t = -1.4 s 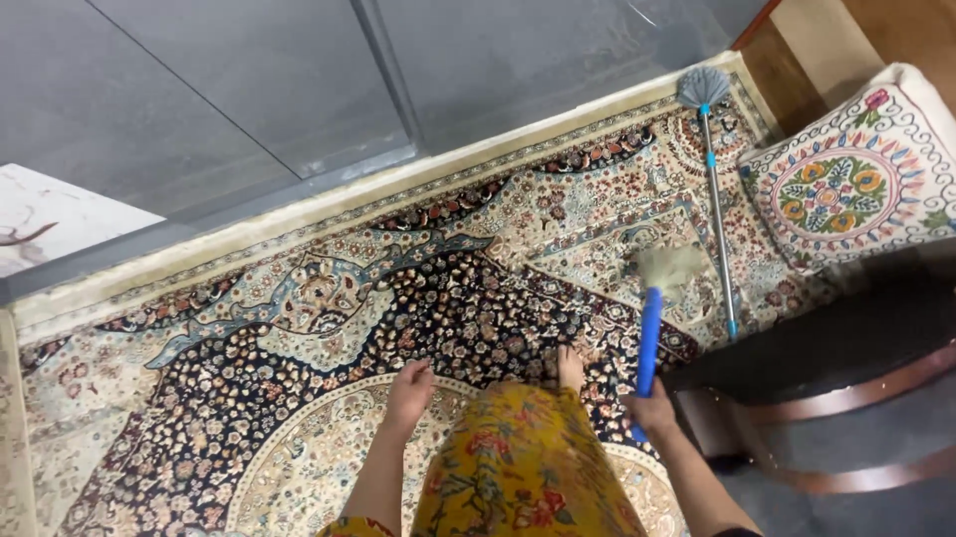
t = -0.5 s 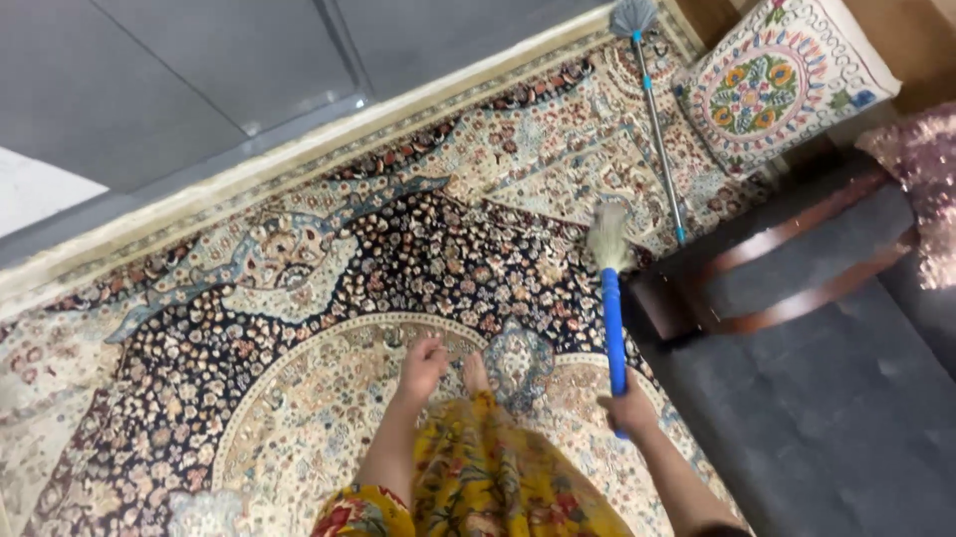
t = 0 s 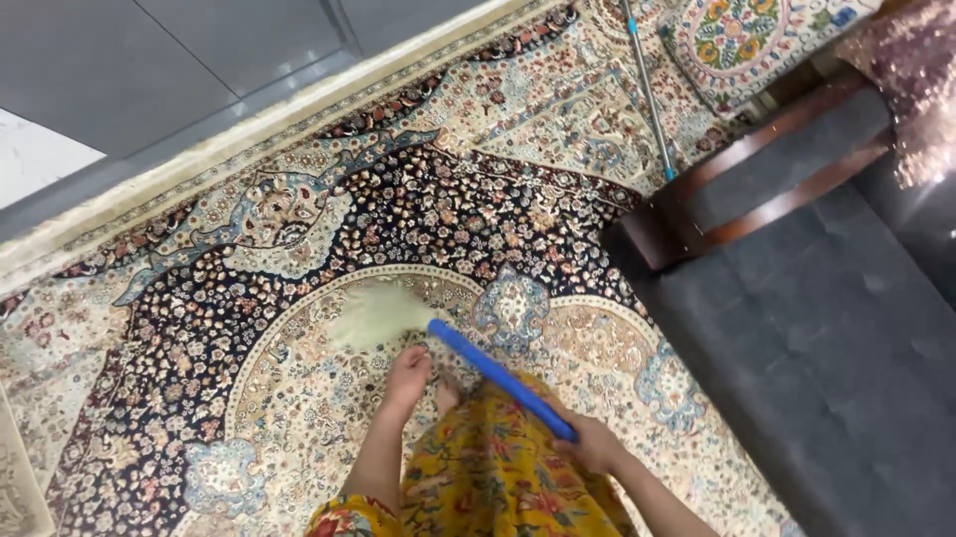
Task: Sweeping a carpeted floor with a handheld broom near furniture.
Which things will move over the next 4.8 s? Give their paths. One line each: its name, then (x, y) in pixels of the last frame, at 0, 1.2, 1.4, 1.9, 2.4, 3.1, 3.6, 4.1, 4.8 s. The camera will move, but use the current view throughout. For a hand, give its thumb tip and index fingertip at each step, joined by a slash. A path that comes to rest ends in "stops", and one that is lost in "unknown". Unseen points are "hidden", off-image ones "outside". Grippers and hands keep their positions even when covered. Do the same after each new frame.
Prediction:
blue-handled grass broom: (460, 345) outside outside outside outside outside outside outside outside
left hand: (428, 358)/(426, 347) (424, 529)/(426, 509) outside outside outside outside outside outside outside
right hand: (553, 448)/(546, 398) outside outside outside outside outside outside outside outside

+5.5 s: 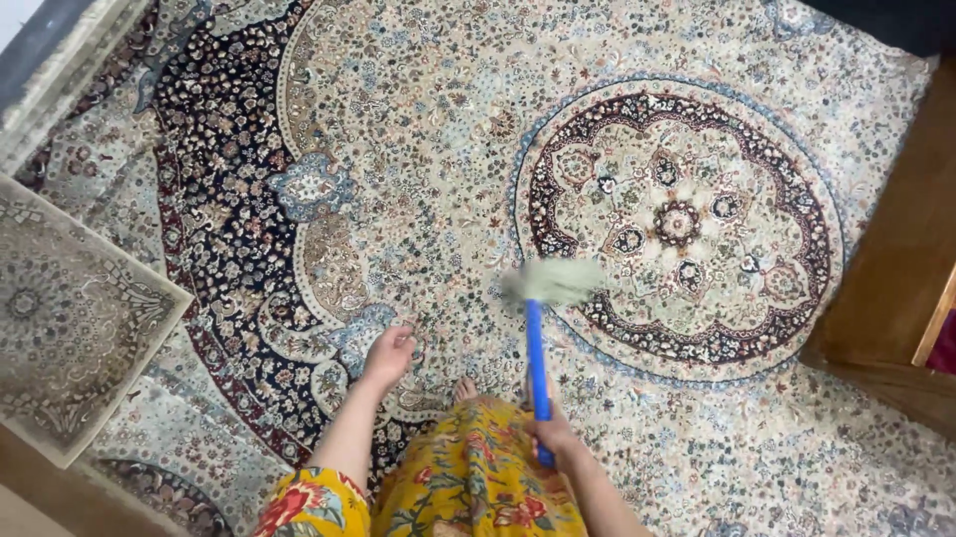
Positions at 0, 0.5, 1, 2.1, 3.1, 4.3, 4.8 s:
blue-handled grass broom: (535, 342) (547, 250) (517, 265) (392, 141) (411, 65) outside outside
left hand: (413, 340)/(409, 332) (425, 315)/(421, 303) (353, 286)/(350, 277) (258, 158)/(255, 157) (275, 101)/(275, 104) outside outside
right hand: (524, 426)/(533, 411) (568, 374)/(590, 335) (517, 333)/(528, 312) (415, 208)/(419, 187) (419, 114)/(430, 96) (388, 19)/outside outside

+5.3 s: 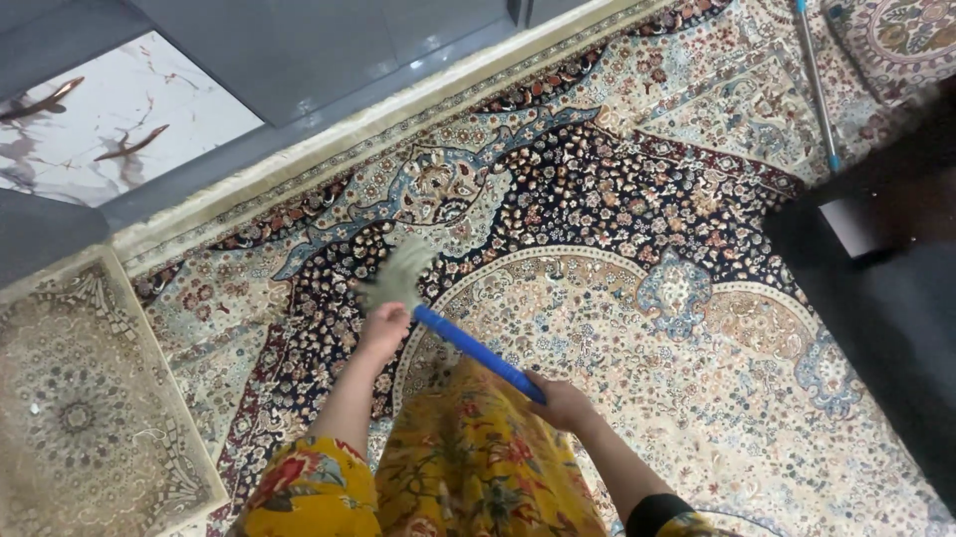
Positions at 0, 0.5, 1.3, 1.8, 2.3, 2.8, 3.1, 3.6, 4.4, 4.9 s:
blue-handled grass broom: (450, 333) (619, 209) (539, 195) (745, 73) (533, 159) (632, 56) (582, 71) (451, 184) (462, 248) (574, 240)
left hand: (407, 314)/(405, 308) (434, 260)/(431, 254) (515, 201)/(510, 204) (517, 202)/(505, 210) (509, 180)/(498, 186) (498, 177)/(488, 182) (473, 200)/(465, 205) (449, 215)/(442, 220) (437, 260)/(430, 262) (485, 323)/(481, 322)
right hand: (528, 403)/(529, 365) (626, 319)/(645, 288) (652, 248)/(631, 217) (722, 123)/(728, 127) (629, 188)/(603, 164) (662, 142)/(674, 112) (594, 136)/(599, 121) (559, 199)/(531, 173) (548, 293)/(529, 265) (645, 335)/(646, 288)

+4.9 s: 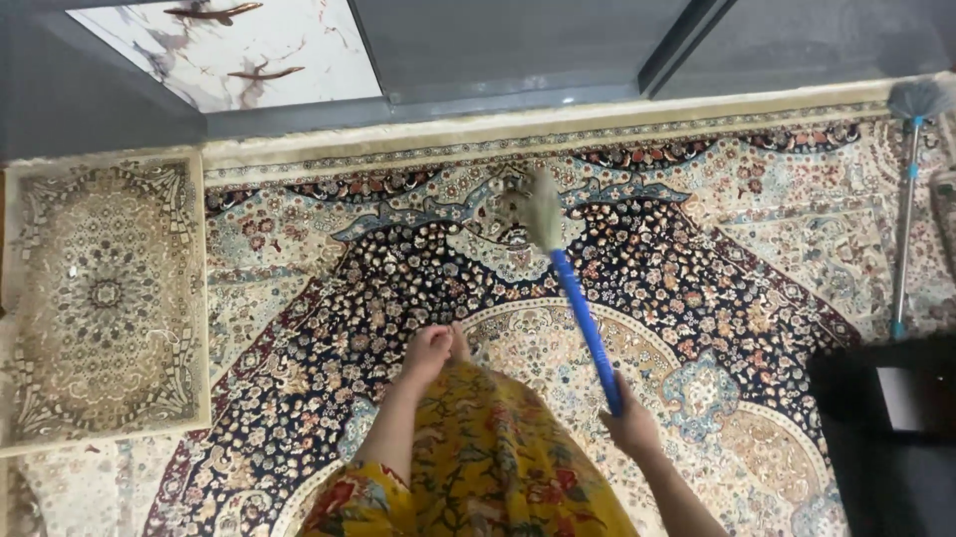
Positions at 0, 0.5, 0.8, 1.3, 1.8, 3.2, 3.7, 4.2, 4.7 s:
blue-handled grass broom: (574, 292) (497, 346) (390, 352) (532, 439) (304, 460) outside outside outside outside
left hand: (451, 334)/(449, 331) (398, 383)/(395, 374) (370, 365)/(372, 355) (295, 410)/(297, 400) (302, 431)/(305, 418) outside outside outside outside
right hand: (600, 414)/(621, 370) (508, 451)/(521, 414) (463, 473)/(467, 414) (482, 495)/(501, 495) outside outside outside outside outside

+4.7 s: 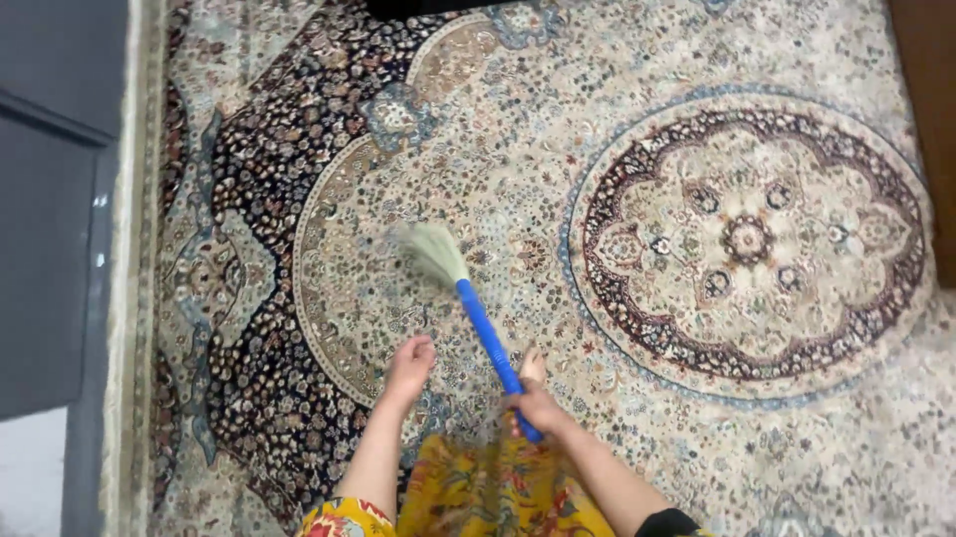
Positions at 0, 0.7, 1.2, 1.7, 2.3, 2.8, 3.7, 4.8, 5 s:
blue-handled grass broom: (480, 321) (655, 420) (602, 425) (746, 418) outside outside outside outside outside
left hand: (430, 350)/(431, 340) (529, 303)/(531, 292) (572, 328)/(575, 319) (688, 343)/(688, 333) (837, 348)/(838, 342) outside outside outside outside
right hand: (505, 405)/(507, 395) (547, 428)/(561, 432) (562, 448)/(556, 446) (642, 423)/(658, 424) (770, 490)/(765, 492) (899, 401)/(904, 412) outside/(955, 420) outside outside

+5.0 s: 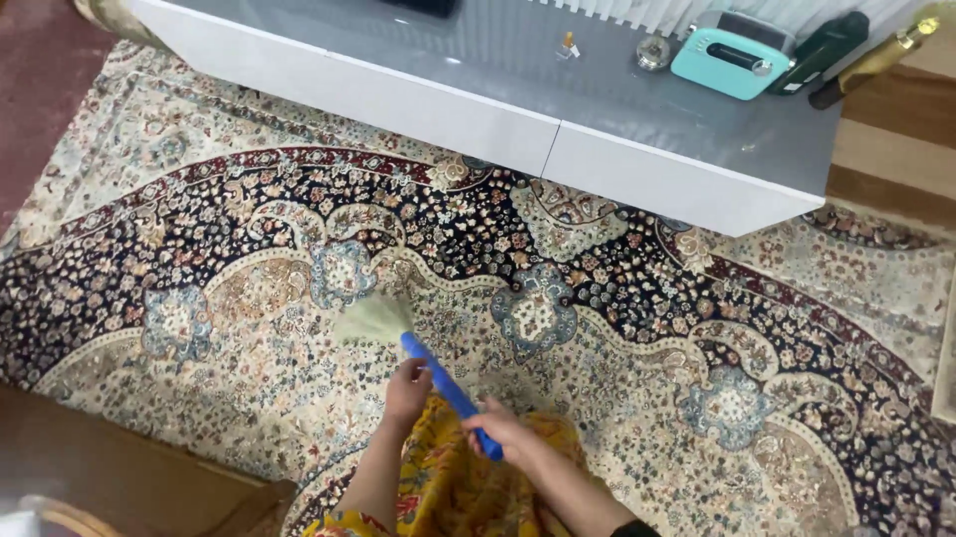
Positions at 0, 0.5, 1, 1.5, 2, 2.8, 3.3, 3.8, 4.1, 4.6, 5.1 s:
blue-handled grass broom: (429, 365) (545, 297) (382, 213) (641, 204) (474, 229) (514, 246) (581, 245) (511, 257) (490, 280) (606, 215) (534, 268)
left hand: (429, 370)/(427, 362) (422, 362)/(421, 355) (401, 350)/(398, 344) (446, 314)/(440, 311) (475, 301)/(472, 300) (488, 309)/(483, 307) (465, 328)/(463, 327) (472, 343)/(464, 342) (466, 327)/(459, 324) (478, 327)/(470, 326) (495, 305)/(485, 301)
right hand: (465, 421)/(473, 399) (482, 383)/(508, 361) (410, 265)/(415, 244) (599, 231)/(618, 230) (513, 286)/(516, 262) (547, 326)/(556, 294) (590, 293)/(594, 288) (552, 323)/(553, 302) (532, 317)/(528, 304) (593, 292)/(600, 270) (579, 310)/(575, 292)

